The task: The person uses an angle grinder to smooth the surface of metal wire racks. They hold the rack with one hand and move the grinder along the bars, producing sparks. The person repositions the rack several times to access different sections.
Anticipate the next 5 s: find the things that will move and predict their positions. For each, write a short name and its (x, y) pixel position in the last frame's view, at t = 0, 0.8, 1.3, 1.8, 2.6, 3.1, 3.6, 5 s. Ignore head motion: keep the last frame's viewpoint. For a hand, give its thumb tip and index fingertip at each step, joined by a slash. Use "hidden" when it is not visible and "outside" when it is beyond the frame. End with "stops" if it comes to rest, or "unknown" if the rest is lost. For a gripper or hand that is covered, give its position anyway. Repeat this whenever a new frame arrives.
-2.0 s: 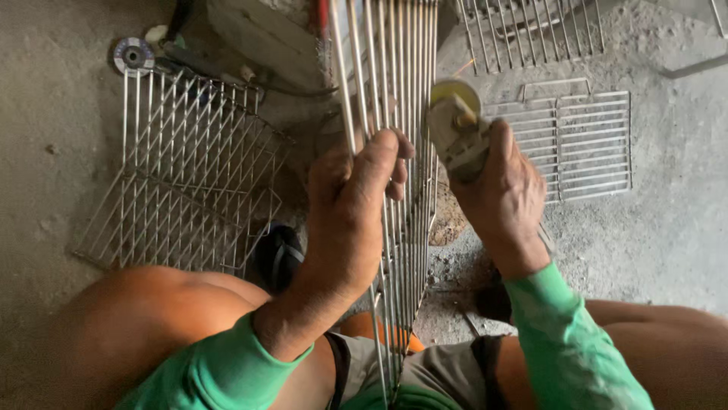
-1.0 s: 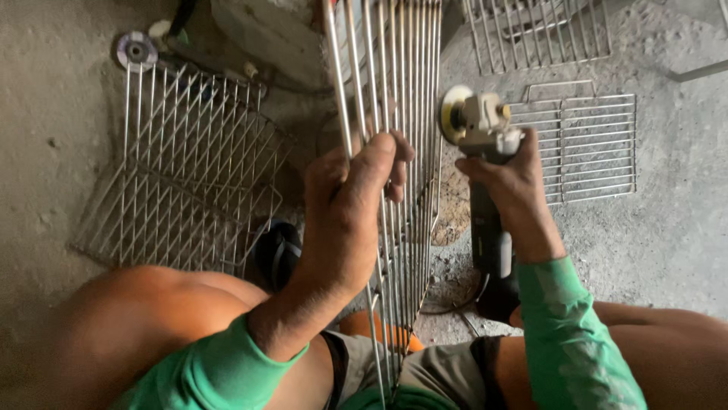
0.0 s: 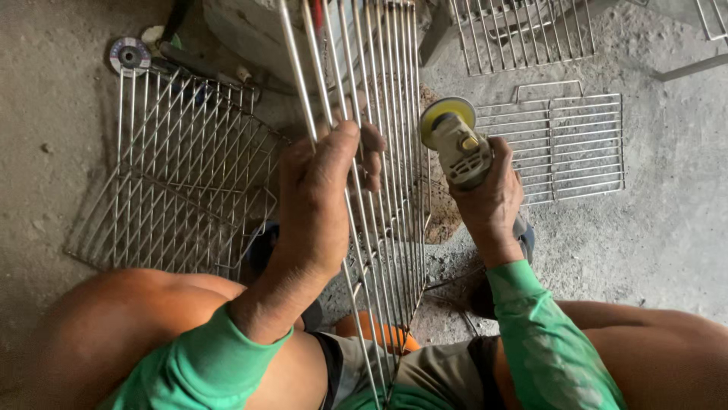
angle grinder with yellow disc: (466, 162) (469, 146) (453, 204) (443, 204) (456, 210) (461, 236) (451, 254) (457, 239)
steel wire rack with handle: (381, 194) (382, 195) (364, 194) (372, 205) (365, 203) (367, 205) (362, 201) (346, 197)
left hand: (343, 125)/(382, 150) (336, 120)/(366, 110) (297, 91)/(334, 79) (305, 91)/(338, 70) (297, 85)/(334, 88) (280, 60)/(319, 78) (250, 50)/(294, 69) (217, 65)/(275, 73)
right hand: (454, 170)/(490, 140) (442, 172)/(485, 131) (437, 226)/(471, 186) (436, 219)/(465, 183) (443, 232)/(477, 196) (449, 256)/(479, 223) (452, 274)/(468, 236) (446, 263)/(477, 225)

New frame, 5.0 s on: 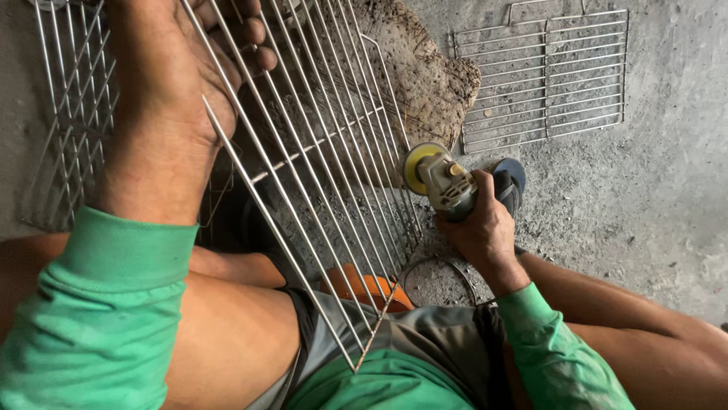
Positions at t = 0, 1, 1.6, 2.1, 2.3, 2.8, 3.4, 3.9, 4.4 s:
angle grinder with yellow disc: (452, 191) (445, 169) (465, 91) (488, 47) (499, 40) (476, 75) (467, 124) (445, 144) (448, 140)
steel wire rack with handle: (324, 139) (337, 143) (340, 126) (346, 119) (347, 116) (345, 122) (353, 128) (354, 137) (352, 141)
right hand: (440, 216)/(473, 175) (436, 186)/(464, 153) (432, 112)/(485, 71) (450, 75)/(506, 28) (466, 72)/(514, 26) (452, 100)/(501, 54) (432, 150)/(478, 115) (430, 166)/(470, 128) (422, 169)/(466, 129)

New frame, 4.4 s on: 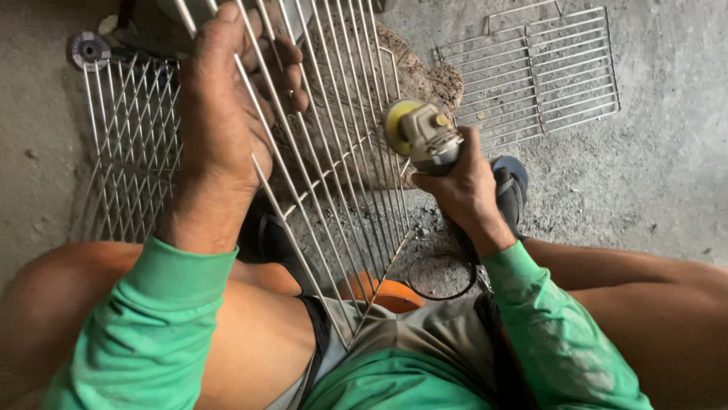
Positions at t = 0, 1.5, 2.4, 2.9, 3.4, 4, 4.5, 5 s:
angle grinder with yellow disc: (435, 148) (405, 197) (416, 206) (401, 229) (404, 225) (421, 181) (459, 136) (493, 117)
steel wire rack with handle: (330, 165) (301, 111) (311, 128) (330, 96) (323, 64) (332, 84) (344, 64) (334, 73)
left hand: (222, 13)/(274, 25) outside outside outside outside outside (198, 84)/(252, 3) (193, 148)/(269, 68)
right hand: (416, 178)/(450, 134) (397, 236)/(418, 176) (403, 242)/(430, 180) (381, 271)/(420, 181) (392, 245)/(438, 179) (391, 222)/(440, 156) (420, 165)/(467, 109) (438, 148)/(515, 84)

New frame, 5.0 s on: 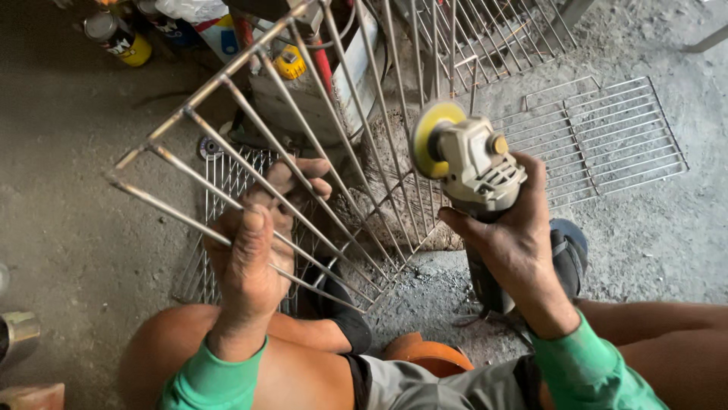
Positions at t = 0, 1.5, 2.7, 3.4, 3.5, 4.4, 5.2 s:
angle grinder with yellow disc: (485, 182) (453, 219) (445, 244) (458, 262) (452, 254) (467, 278) (502, 226)
steel wire rack with handle: (330, 171) (327, 176) (313, 198) (313, 211) (316, 207) (314, 180) (323, 197)
left hand: (251, 217)/(298, 173) (230, 201)/(262, 161) (205, 175)/(234, 142) (190, 170)/(220, 137) (196, 168)/(222, 131) (212, 178)/(232, 150) (208, 188)/(243, 164)
right hand: (443, 211)/(499, 156) (425, 244)/(458, 203) (424, 275)/(451, 230) (447, 294)/(464, 244) (445, 290)/(462, 239) (469, 309)/(475, 253) (485, 253)/(527, 200)

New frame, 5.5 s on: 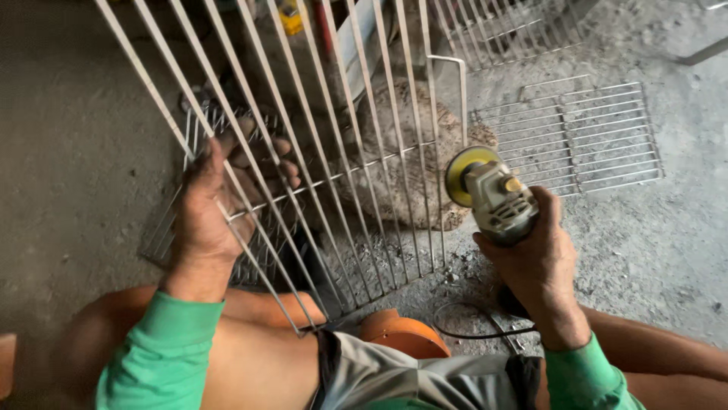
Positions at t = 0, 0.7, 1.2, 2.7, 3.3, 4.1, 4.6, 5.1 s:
angle grinder with yellow disc: (503, 207) (487, 204) (476, 204) outside (727, 341) outside outside outside
steel wire rack with handle: (324, 171) (253, 162) (235, 177) (244, 189) stops
steel wire rack with handle: (569, 141) (569, 141) (569, 141) (569, 141) (668, 83) outside outside (545, 153)
left hand: (204, 146)/(252, 126) (138, 143)/(165, 112) (144, 123)/(159, 124) (489, 197)/(458, 193) (506, 170)/(490, 133) (555, 168)/(547, 177) (447, 176)/(430, 180) (372, 255)/(359, 258)
right hand: (479, 238)/(533, 191) (464, 244)/(501, 183) (460, 247)/(464, 186) (659, 314)/(673, 294) (635, 306)/(639, 289) outside outside outside

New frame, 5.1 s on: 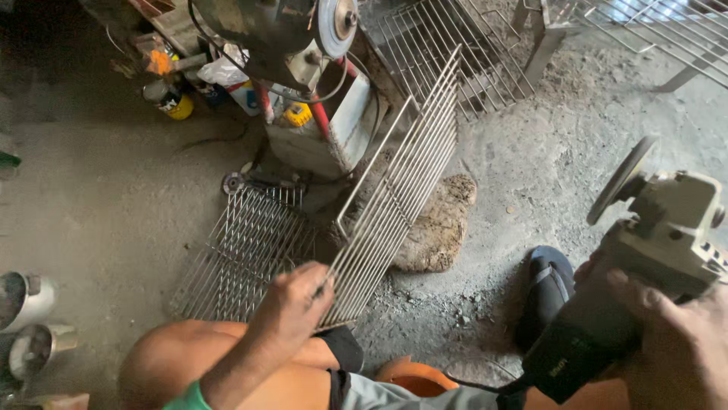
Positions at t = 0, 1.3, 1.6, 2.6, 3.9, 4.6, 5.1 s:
angle grinder with yellow disc: (637, 273) (543, 266) (539, 263) (464, 244) (511, 280) (497, 273) (508, 275)
steel wire rack with handle: (396, 194) (395, 202) (402, 192) (383, 197) (400, 212) (410, 211) (399, 211)
left hand: (334, 281)/(324, 284) (383, 194)/(392, 170) (414, 163)/(412, 130) (371, 137)/(386, 149) (386, 136)/(376, 140) (397, 145)/(390, 131) (385, 137)/(362, 126)
right hand: (618, 282)/(630, 243) (511, 291)/(561, 235) (510, 293)/(558, 233) (460, 285)/(473, 209) (504, 327)/(536, 239) (496, 324)/(527, 239) (498, 321)/(530, 240)

